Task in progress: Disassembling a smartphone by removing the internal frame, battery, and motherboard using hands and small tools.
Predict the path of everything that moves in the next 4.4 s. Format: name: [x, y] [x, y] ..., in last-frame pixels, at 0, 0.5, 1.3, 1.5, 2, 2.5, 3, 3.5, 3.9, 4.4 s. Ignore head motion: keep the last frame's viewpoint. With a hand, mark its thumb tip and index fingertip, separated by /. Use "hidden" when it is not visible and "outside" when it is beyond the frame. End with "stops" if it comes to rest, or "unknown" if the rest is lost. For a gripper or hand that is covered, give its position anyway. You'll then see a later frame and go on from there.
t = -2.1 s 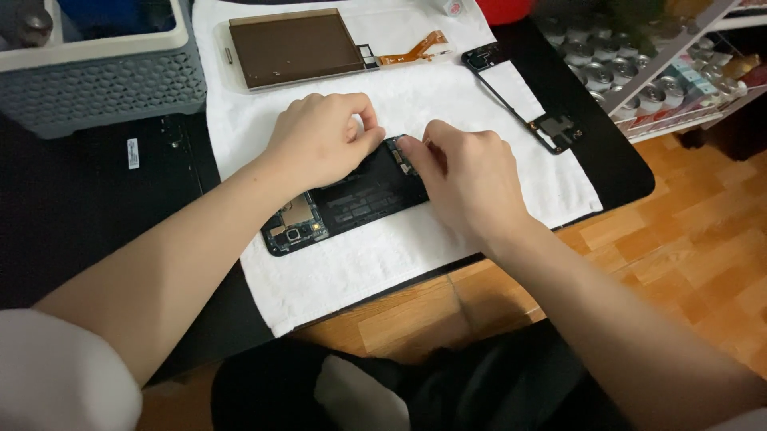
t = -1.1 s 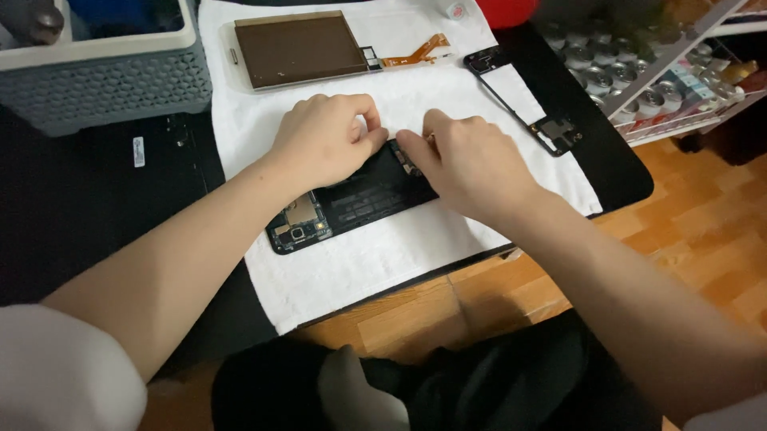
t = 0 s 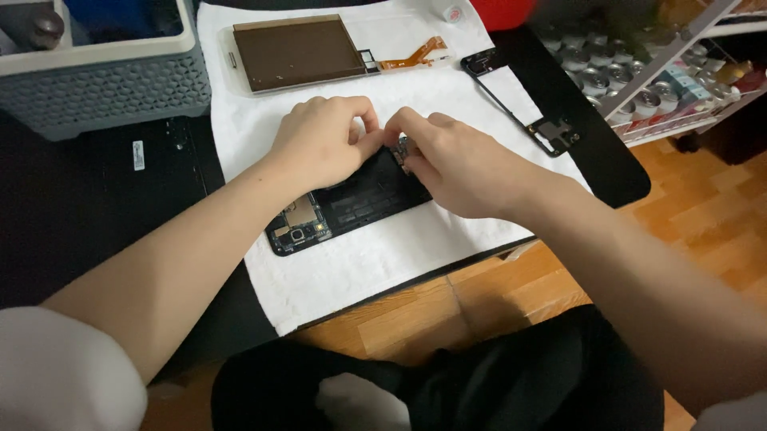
left hand: [383, 134]/[373, 139] [379, 131]/[372, 139] [380, 132]/[372, 140] [377, 134]/[373, 142] [375, 134]/[371, 143] [375, 135]/[371, 143] [393, 154]/[368, 146] [398, 151]/[372, 146] stops
right hand: [414, 161]/[397, 144] [409, 154]/[400, 143] [452, 153]/[428, 174] [424, 179]/[416, 167] [418, 171]/[415, 173] [422, 175]/[424, 174] [440, 183]/[430, 182] [416, 175]/[421, 172] [431, 177]/[430, 179] [430, 173]/[429, 174]

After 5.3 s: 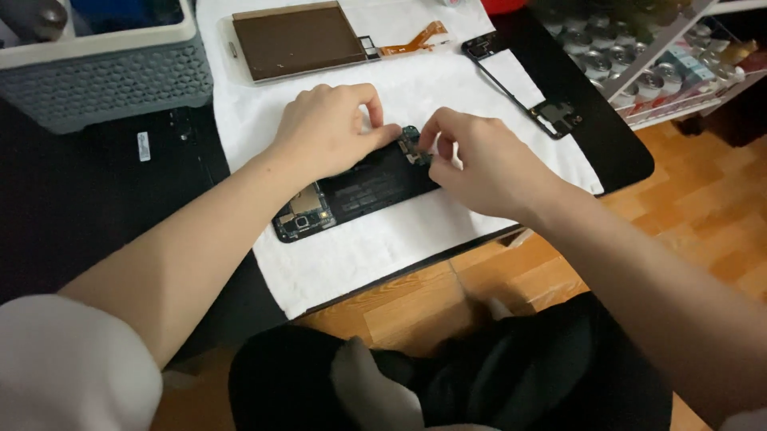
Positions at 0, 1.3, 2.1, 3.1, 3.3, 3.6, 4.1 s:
left hand: [398, 131]/[374, 129] [402, 127]/[373, 130] [395, 124]/[370, 130] [388, 120]/[372, 127] stops
right hand: [445, 162]/[429, 147] [421, 126]/[421, 147] [408, 127]/[451, 150] [442, 138]/[431, 139] [470, 147]/[449, 170] [435, 161]/[414, 158] [419, 162]/[419, 160]

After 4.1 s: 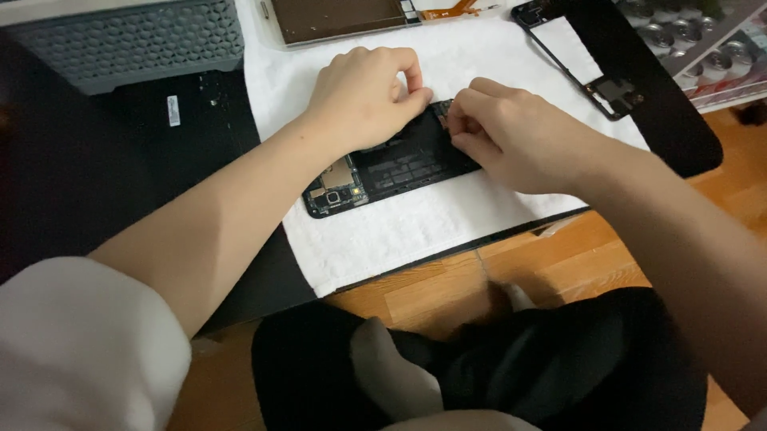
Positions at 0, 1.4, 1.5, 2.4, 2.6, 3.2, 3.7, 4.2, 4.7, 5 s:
left hand: [427, 92]/[412, 100] [410, 57]/[416, 69] [411, 56]/[420, 68] [415, 71]/[415, 52] [413, 83]/[412, 76] [418, 84]/[405, 86] [419, 89]/[399, 90] [386, 82]/[370, 78] [350, 108]/[365, 119] [260, 102]/[328, 88]
right hand: [461, 139]/[461, 137] [449, 72]/[424, 70] [453, 69]/[424, 67] outside/[489, 8] outside [506, 35]/[492, 46] unknown

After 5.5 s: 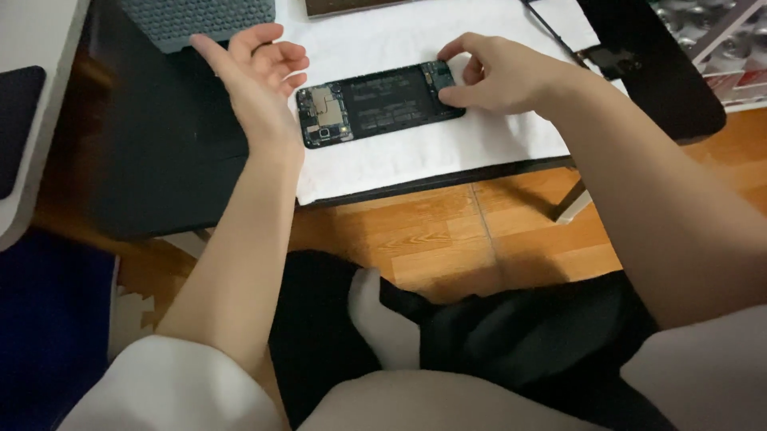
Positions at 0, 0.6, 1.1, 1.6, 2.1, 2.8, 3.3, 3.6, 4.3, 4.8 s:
small green charging board: [440, 77] [438, 76] [446, 83] [449, 78] [453, 80] outside outside outside stops
left hand: [197, 53]/[280, 35] [208, 50]/[281, 31] [215, 45]/[286, 30] [261, 36]/[306, 35] [447, 74]/[450, 69] outside outside outside [357, 100]/[311, 65] [336, 96]/[320, 105]
right hand: [444, 93]/[442, 63] [442, 93]/[444, 67] [447, 103]/[455, 73] [451, 104]/[459, 67] [457, 106]/[469, 67] [486, 62]/[471, 54] [495, 54]/[485, 48] [471, 65]/[467, 63] [465, 69]/[477, 70] [455, 84]/[466, 81]

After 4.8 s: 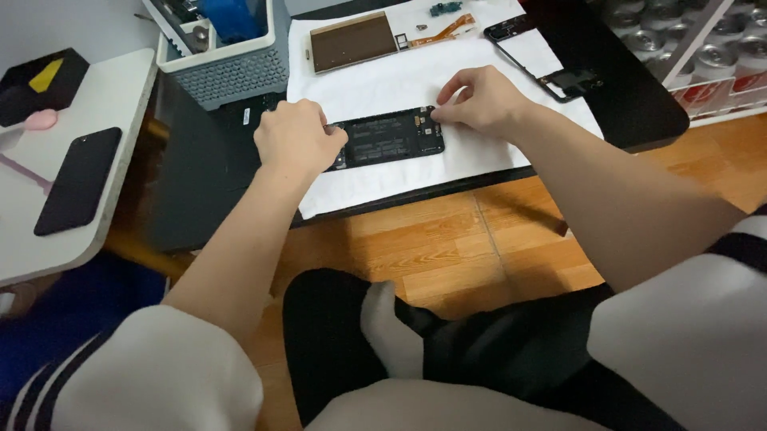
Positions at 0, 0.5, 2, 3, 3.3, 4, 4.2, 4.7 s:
phone motherboard: [337, 156] [337, 156] [327, 144] [331, 140] [329, 135] [326, 123] stops
left hand: [334, 130]/[323, 139] [351, 129]/[326, 122] [318, 130]/[336, 126] [337, 123]/[341, 128] [325, 112]/[315, 121] [317, 113]/[319, 86] [306, 108]/[301, 80] [304, 110]/[307, 82]
right hand: [430, 113]/[441, 109] [433, 114]/[442, 109] [434, 112]/[439, 110] [436, 114]/[440, 111] [437, 114]/[441, 110] [446, 94]/[458, 76] [415, 105]/[421, 85] [346, 130]/[355, 137]

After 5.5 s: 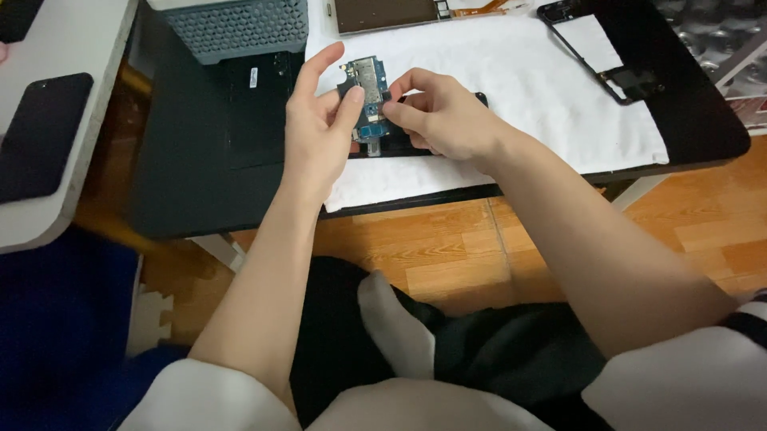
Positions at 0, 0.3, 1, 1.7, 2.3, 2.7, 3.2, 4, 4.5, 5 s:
phone motherboard: [367, 98] [377, 94] [374, 101] [374, 124] [371, 114] [363, 108] [366, 111] [367, 107] [355, 91] [357, 90]
tiny black camera module: hidden hidden hidden hidden [398, 87] [397, 86] [441, 32] outside outside outside
left hand: [357, 90]/[345, 46] [369, 101]/[382, 87] [365, 90]/[352, 54] [366, 108]/[368, 75] [359, 97]/[360, 66] [351, 90]/[352, 60] [353, 97]/[349, 68] [355, 94]/[358, 71] [329, 81]/[327, 49] [287, 64]/[331, 62]
right hand: [384, 103]/[395, 106] [406, 109]/[394, 92] [396, 112]/[389, 94] [390, 124]/[395, 124] [410, 81]/[416, 87] [410, 84]/[417, 88] [394, 96]/[405, 95] outside [378, 97]/[380, 94] [393, 83]/[379, 76]

